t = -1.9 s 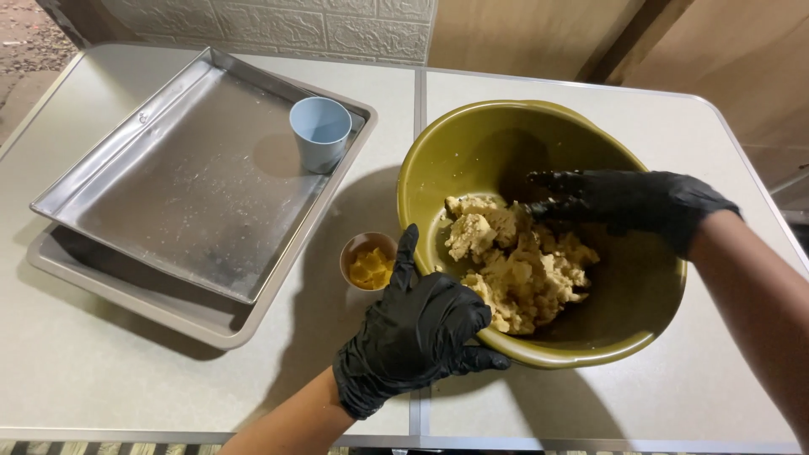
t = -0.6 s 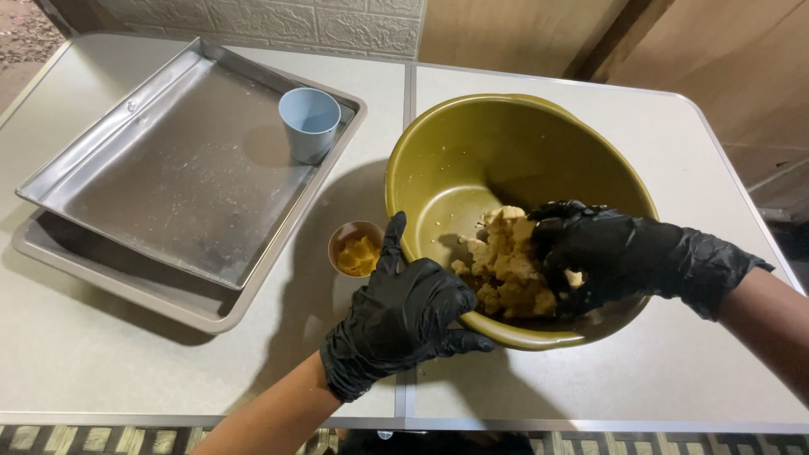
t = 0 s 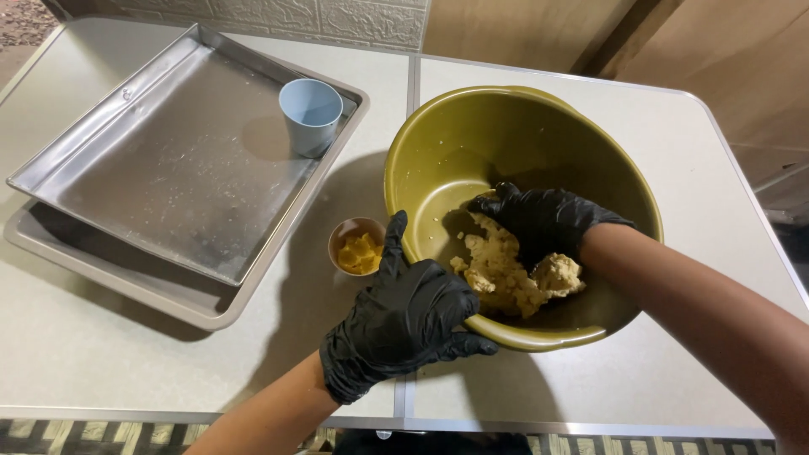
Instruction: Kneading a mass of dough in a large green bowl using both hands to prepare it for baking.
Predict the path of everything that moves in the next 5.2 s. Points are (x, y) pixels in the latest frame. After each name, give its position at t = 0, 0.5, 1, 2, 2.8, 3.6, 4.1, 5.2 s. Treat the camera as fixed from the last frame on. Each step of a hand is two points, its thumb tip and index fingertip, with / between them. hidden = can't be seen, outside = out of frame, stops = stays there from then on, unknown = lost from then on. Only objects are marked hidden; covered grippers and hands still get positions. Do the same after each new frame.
large green bowl: (523, 217) (521, 219) (524, 223) (532, 224) stops
mass of pale yellow dough: (513, 263) (519, 247) (510, 252) (482, 242) (471, 228) (486, 237) (489, 260) (497, 248)
left hand: (497, 340)/(467, 305) (500, 339)/(473, 300) (499, 341)/(469, 302) (501, 339)/(477, 301) (505, 340)/(474, 306) (511, 350)/(474, 314) (501, 344)/(468, 305) (502, 347)/(464, 312)
right hand: (530, 277)/(471, 203) (503, 193)/(493, 153) (538, 232)/(528, 209) (456, 267)/(441, 236) (494, 268)/(450, 234) (530, 181)/(513, 180) (434, 259)/(427, 248) (520, 213)/(488, 191)

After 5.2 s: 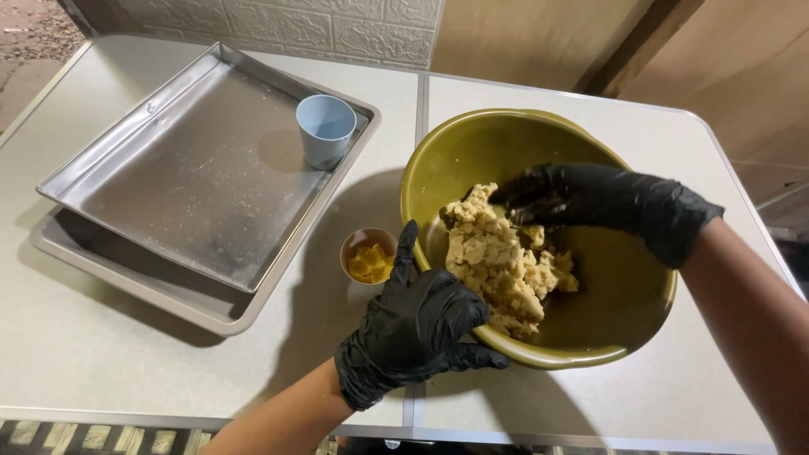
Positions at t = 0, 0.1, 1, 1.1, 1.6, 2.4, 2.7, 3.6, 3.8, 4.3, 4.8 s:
mass of pale yellow dough: (503, 259) (501, 259) (515, 271) (517, 272) (511, 274) (519, 273) (515, 289) (512, 289) (516, 290) (519, 276) (520, 281)
right hand: (526, 226)/(495, 205) (516, 187)/(502, 180) (534, 294)/(506, 265) (566, 303)/(533, 270) (507, 290)/(473, 240) (478, 210)/(497, 198) (451, 260)/(434, 248) (510, 299)/(480, 258) (493, 288)/(467, 245) (499, 248)/(481, 205) (544, 252)/(521, 210)

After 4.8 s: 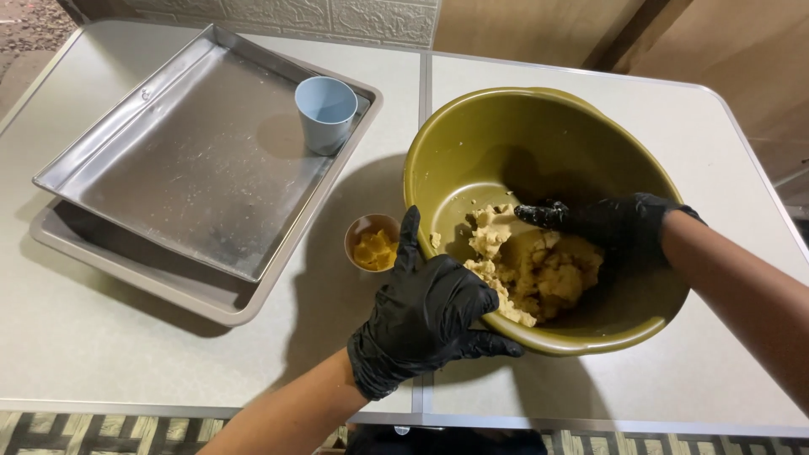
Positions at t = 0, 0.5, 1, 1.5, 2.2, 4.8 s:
mass of pale yellow dough: (531, 263) (511, 258) (502, 269) (500, 249) (511, 267) (525, 266)
right hand: (556, 233)/(530, 189) (548, 259)/(516, 189) (463, 225)/(451, 221) (516, 209)/(480, 158) (460, 232)/(442, 236) (561, 265)/(530, 233)

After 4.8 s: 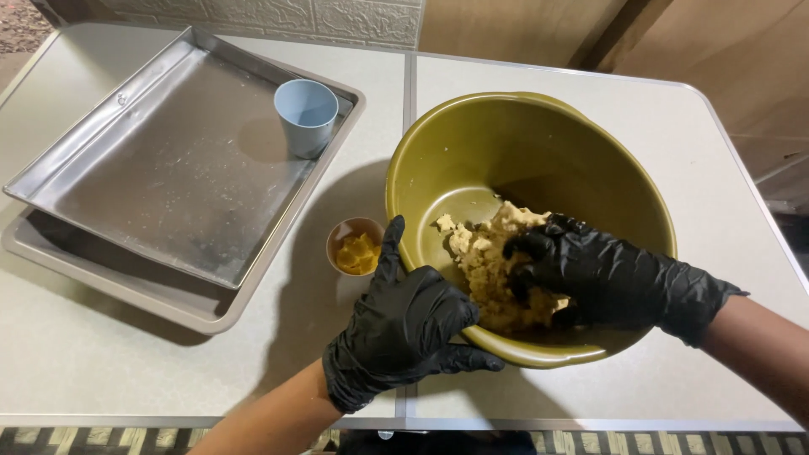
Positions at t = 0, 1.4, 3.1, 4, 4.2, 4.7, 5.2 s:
mass of pale yellow dough: (508, 268) (510, 251) (511, 274) (506, 286) (512, 294) (524, 275) (527, 275)
right hand: (543, 267)/(513, 235) (545, 251)/(506, 203) (510, 255)/(479, 221) (436, 258)/(442, 230) (471, 294)/(463, 279) (555, 315)/(537, 278) (498, 217)/(493, 212)

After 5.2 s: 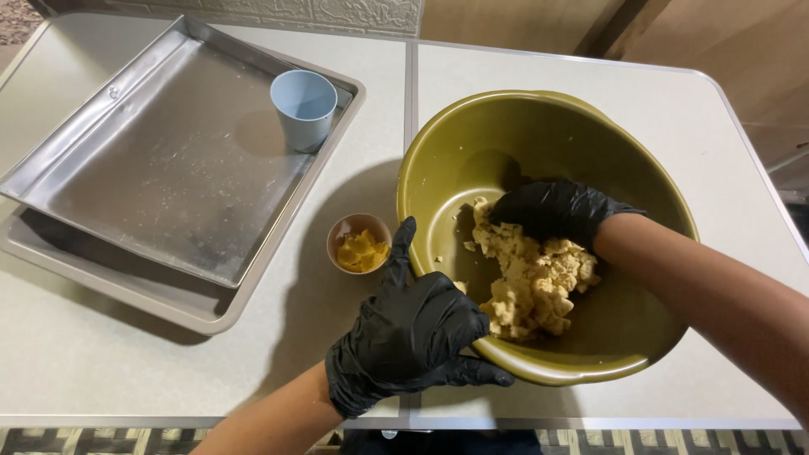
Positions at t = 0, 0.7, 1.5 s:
mass of pale yellow dough: (531, 272) (525, 261) (511, 257)
right hand: (502, 213)/(497, 208) (560, 299)/(562, 247) (523, 328)/(505, 263)

